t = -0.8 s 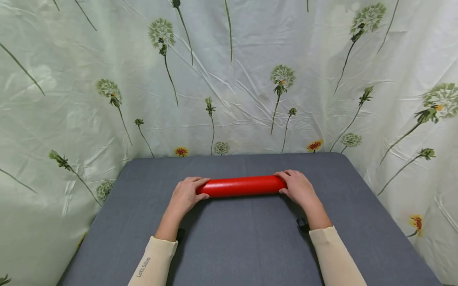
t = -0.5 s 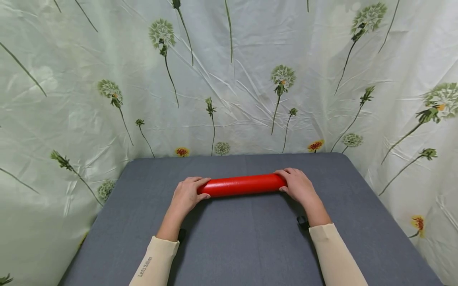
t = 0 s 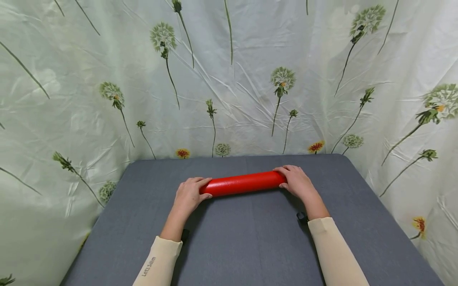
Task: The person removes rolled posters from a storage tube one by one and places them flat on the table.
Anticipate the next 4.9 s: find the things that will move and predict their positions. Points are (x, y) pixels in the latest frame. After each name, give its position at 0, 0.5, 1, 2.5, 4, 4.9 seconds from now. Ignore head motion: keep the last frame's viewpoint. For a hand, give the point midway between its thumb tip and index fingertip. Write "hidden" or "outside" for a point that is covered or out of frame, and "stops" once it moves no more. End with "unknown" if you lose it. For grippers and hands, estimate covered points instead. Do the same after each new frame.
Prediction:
right hand: (276, 178) (276, 176) (275, 175) (261, 171) (228, 181) (214, 188)

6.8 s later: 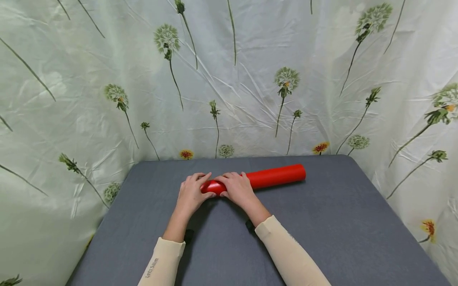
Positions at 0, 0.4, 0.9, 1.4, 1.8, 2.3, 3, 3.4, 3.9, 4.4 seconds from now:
red storage tube: (250, 180) (251, 181) (251, 181) (251, 181) (252, 180) (254, 180) (257, 180) (260, 180) stops
left hand: (210, 185) (196, 184) (193, 191) (191, 192) stops
right hand: (215, 187) (215, 187) (215, 187) (215, 188) (216, 188) (218, 188) (222, 188) (225, 187) stops

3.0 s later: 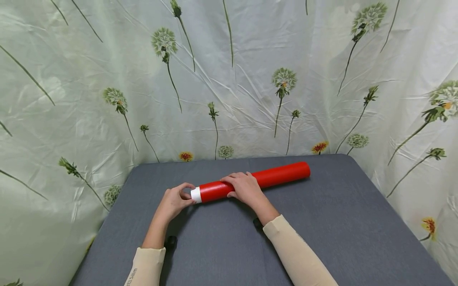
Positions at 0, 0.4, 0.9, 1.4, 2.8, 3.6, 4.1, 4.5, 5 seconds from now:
red storage tube: (256, 180) (259, 180) (261, 179) (262, 179) (265, 177) (267, 177) stops
left hand: (192, 197) (191, 197) (191, 198) (191, 197) (188, 195) (185, 195) (184, 196) (182, 196) (180, 198)
right hand: (221, 189) (224, 188) (227, 188) (227, 187) (232, 185) unknown

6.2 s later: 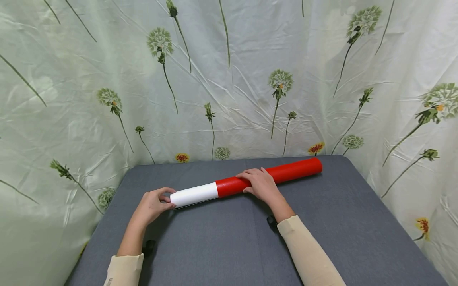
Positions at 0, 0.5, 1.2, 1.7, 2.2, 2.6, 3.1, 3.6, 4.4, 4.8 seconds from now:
red storage tube: (271, 176) (272, 175) (273, 175) (276, 175) (278, 174) (279, 175) (282, 174) (284, 174) (288, 175) (289, 174)
left hand: (172, 201) (167, 203) (165, 203) (163, 204) (159, 205) (158, 206) (155, 206) (154, 206) (150, 207) (145, 208)

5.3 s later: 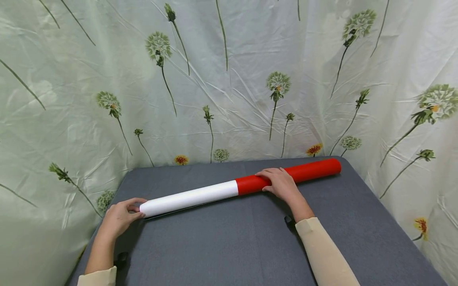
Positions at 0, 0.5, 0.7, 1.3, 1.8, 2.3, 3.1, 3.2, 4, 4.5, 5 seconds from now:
red storage tube: (291, 176) (293, 175) hidden hidden hidden (300, 178) (302, 183) stops
white rolled poster: (190, 199) (190, 198) (188, 199) (187, 199) (185, 202) (186, 203) (199, 206) stops
left hand: (142, 210) (138, 210) (137, 211) (132, 212) (127, 214) (126, 214) (142, 207) stops

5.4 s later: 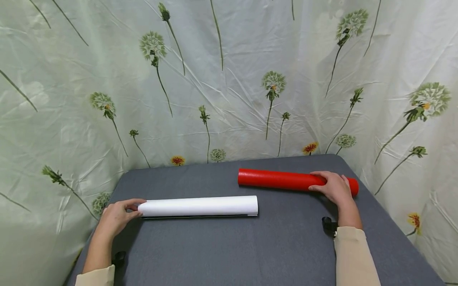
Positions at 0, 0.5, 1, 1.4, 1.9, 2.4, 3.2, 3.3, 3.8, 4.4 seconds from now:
red storage tube: (298, 181) (291, 179) (279, 176) (268, 173) (256, 171) (251, 172) stops
white rolled poster: (198, 207) (200, 206) (206, 206) (214, 205) (223, 203) (229, 202) (234, 198) (234, 197) (236, 194) (238, 193)
left hand: (140, 209) (142, 209) (148, 209) (155, 209) (164, 208) (171, 207) (176, 203) (178, 203) (181, 199) (206, 196)
right hand: (310, 181) (303, 179) (290, 175) (279, 170) (269, 169) (265, 169) (267, 177) (267, 181) (271, 190) (271, 190)

